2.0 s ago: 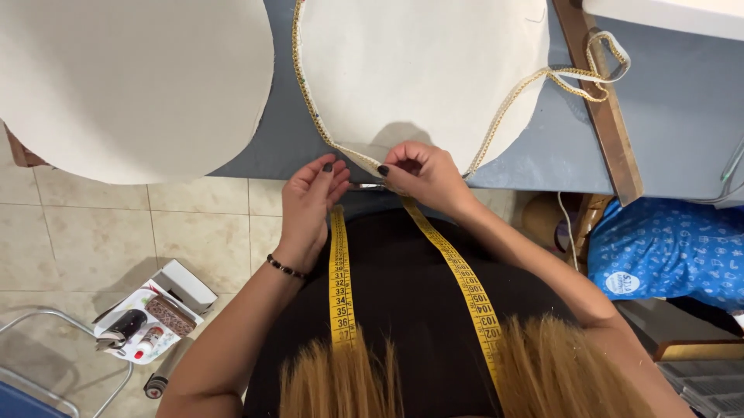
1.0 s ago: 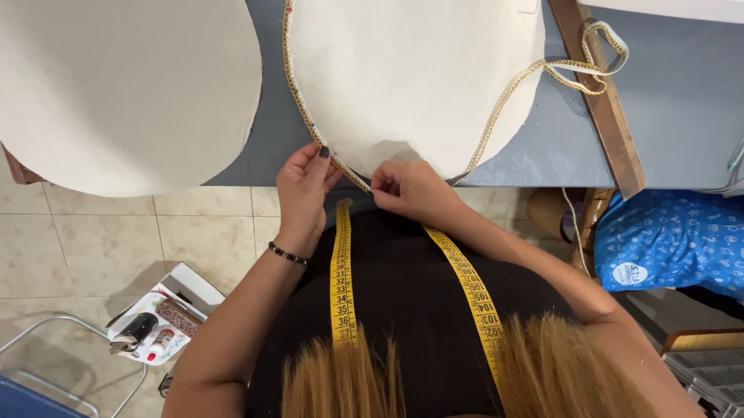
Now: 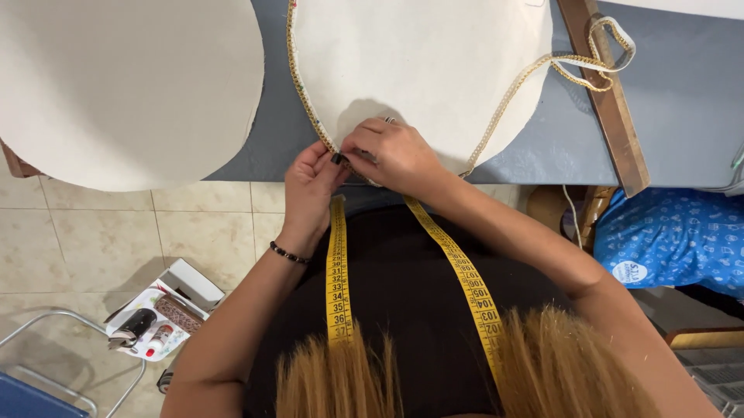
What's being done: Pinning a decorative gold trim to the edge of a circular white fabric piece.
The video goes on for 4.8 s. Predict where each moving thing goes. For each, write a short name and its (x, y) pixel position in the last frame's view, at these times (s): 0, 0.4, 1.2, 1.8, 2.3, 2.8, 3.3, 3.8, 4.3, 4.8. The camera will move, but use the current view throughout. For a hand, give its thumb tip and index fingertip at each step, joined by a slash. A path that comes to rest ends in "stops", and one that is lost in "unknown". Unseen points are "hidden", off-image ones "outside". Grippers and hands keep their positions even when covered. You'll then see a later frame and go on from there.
gold and white decorative trim: (329, 146) (349, 164) (356, 163) (363, 168) (368, 169) (352, 161) (340, 154) (361, 170) (386, 183) (360, 172)
left hand: (343, 154)/(337, 134) (343, 153)/(336, 141) (344, 154)/(340, 150) (353, 159)/(347, 157) (360, 161)/(357, 161) (361, 169)/(336, 164) (362, 170)/(357, 153) (370, 174)/(357, 154) (370, 179)/(357, 159) (367, 181)/(354, 161)
right hand: (348, 155)/(346, 150) (362, 170)/(364, 161) (373, 171)/(372, 164) (379, 176)/(377, 166) (383, 171)/(378, 165) (380, 173)/(377, 165) (378, 181)/(377, 171) (390, 179)/(385, 173) (396, 167)/(387, 166) (385, 174)/(381, 173)

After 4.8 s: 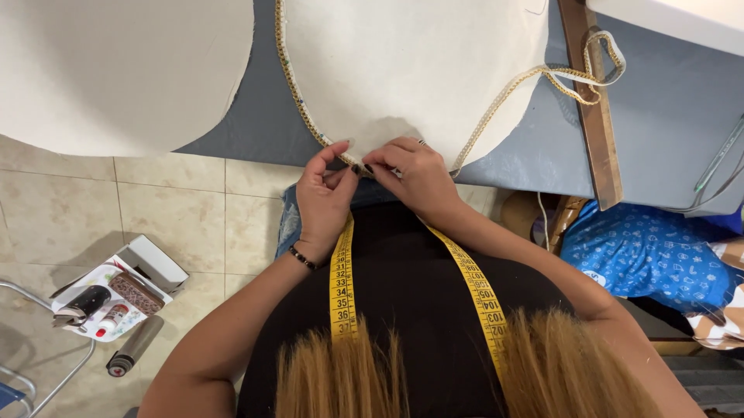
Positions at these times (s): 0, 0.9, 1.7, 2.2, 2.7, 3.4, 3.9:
gold and white decorative trim: (346, 160) (348, 162) (348, 162) (347, 162) (357, 170) (358, 174) (358, 177)
left hand: (352, 171)/(341, 147) (356, 169)/(338, 143) (358, 170)/(341, 142) (354, 169)/(337, 140) (349, 160)/(327, 151) (350, 163)/(327, 157) (348, 166)/(328, 161)

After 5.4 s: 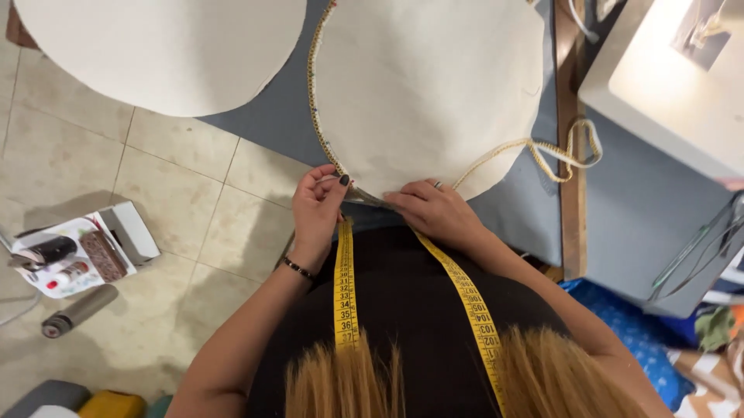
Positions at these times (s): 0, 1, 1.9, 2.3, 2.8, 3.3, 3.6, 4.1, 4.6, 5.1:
gold and white decorative trim: (337, 168) (322, 150) (332, 164) (336, 172) (339, 176) (331, 170) (332, 167) (332, 167) stops
left hand: (342, 180)/(332, 172) (328, 160)/(329, 163) (341, 175)/(338, 185) (350, 187)/(355, 199) (351, 189)/(351, 195) (340, 179)/(349, 195) (340, 176)/(348, 195) (341, 175)/(347, 196) (343, 185)/(351, 203) (346, 190)/(344, 188)
right hand: (398, 206)/(385, 195) (363, 167)/(332, 157) (365, 165)/(334, 156) (365, 166)/(333, 157) (358, 173)/(344, 162) (352, 187)/(354, 180) (353, 188)/(361, 183) (354, 188)/(358, 181) (370, 181)/(377, 178) (385, 173)/(380, 168)

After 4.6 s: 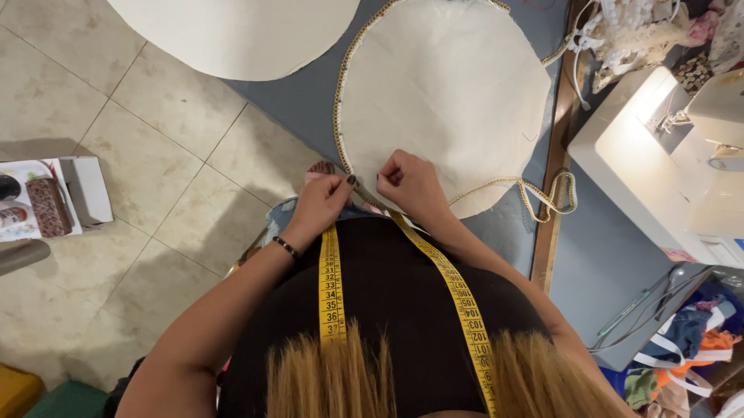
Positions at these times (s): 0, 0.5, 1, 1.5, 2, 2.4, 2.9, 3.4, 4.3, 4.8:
left hand: (350, 177)/(352, 196) (350, 183)/(347, 181) (353, 175)/(351, 191) (346, 173)/(347, 187) (334, 159)/(335, 146) (341, 149)/(347, 147) (344, 143)/(337, 138) (351, 154)/(343, 153) stops
right hand: (377, 178)/(383, 177) (393, 174)/(389, 169) (365, 196)/(361, 185) (366, 183)/(365, 174) (376, 182)/(373, 175) (374, 182)/(371, 177) (373, 182)/(370, 177) (368, 186)/(367, 184) (379, 176)/(374, 163) (382, 175)/(381, 169)

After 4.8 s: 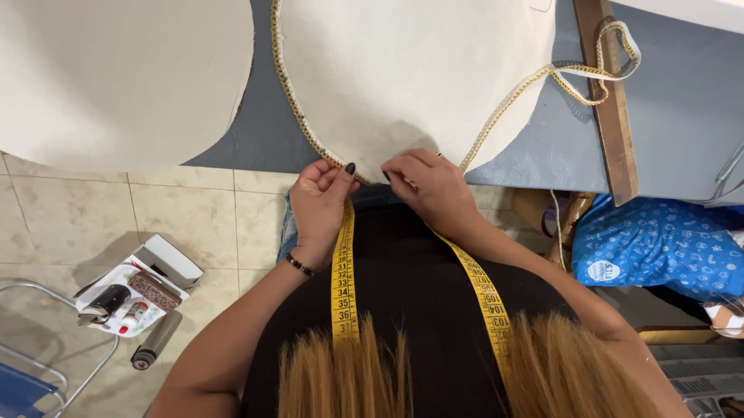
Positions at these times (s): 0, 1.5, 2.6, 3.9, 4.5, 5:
gold and white decorative trim: (363, 179) (343, 167) (344, 167) (361, 176) (350, 167) (422, 195)
round white fabric piece: (416, 55) (413, 58) (414, 58) (412, 57) (412, 47) (438, 67)
left hand: (351, 164)/(341, 165) (355, 168)/(340, 163) (358, 170)/(341, 164) (339, 164)/(324, 154) (360, 185)/(350, 181) (379, 185)/(381, 192)
right hand: (391, 172)/(387, 167) (383, 175)/(380, 170) (375, 181)/(374, 176) (381, 182)/(384, 161) (415, 193)/(410, 180) (469, 199)/(470, 195)

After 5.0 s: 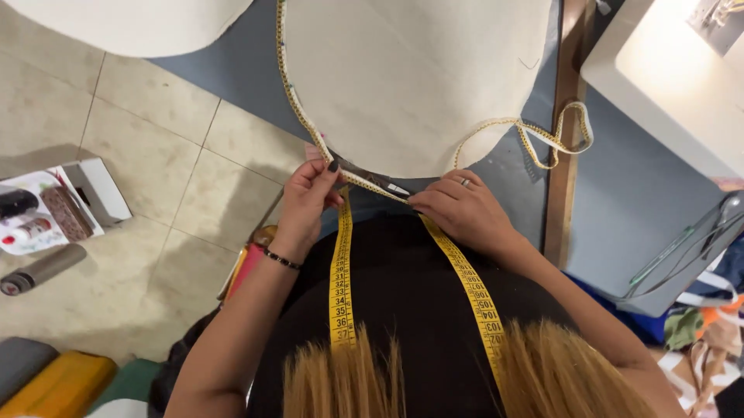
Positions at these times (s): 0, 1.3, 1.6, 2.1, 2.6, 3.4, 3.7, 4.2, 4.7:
gold and white decorative trim: (372, 187) (383, 182) (387, 180) (392, 183) (394, 181) (437, 182) (443, 185) (421, 188) (416, 189)
left hand: (336, 163)/(336, 172) (330, 167)/(340, 156) (341, 177)/(353, 164) (347, 177)/(356, 166) (348, 177)/(358, 165) (345, 182)/(365, 169) (342, 186)/(362, 172) (329, 193)/(359, 177) (336, 193)/(356, 176)
right hand: (413, 204)/(415, 201) (434, 198)/(430, 201) (440, 195)/(434, 199) (439, 195)/(431, 199) (441, 193)/(433, 197) (533, 188)/(513, 179) (502, 160)/(496, 142) outside outside

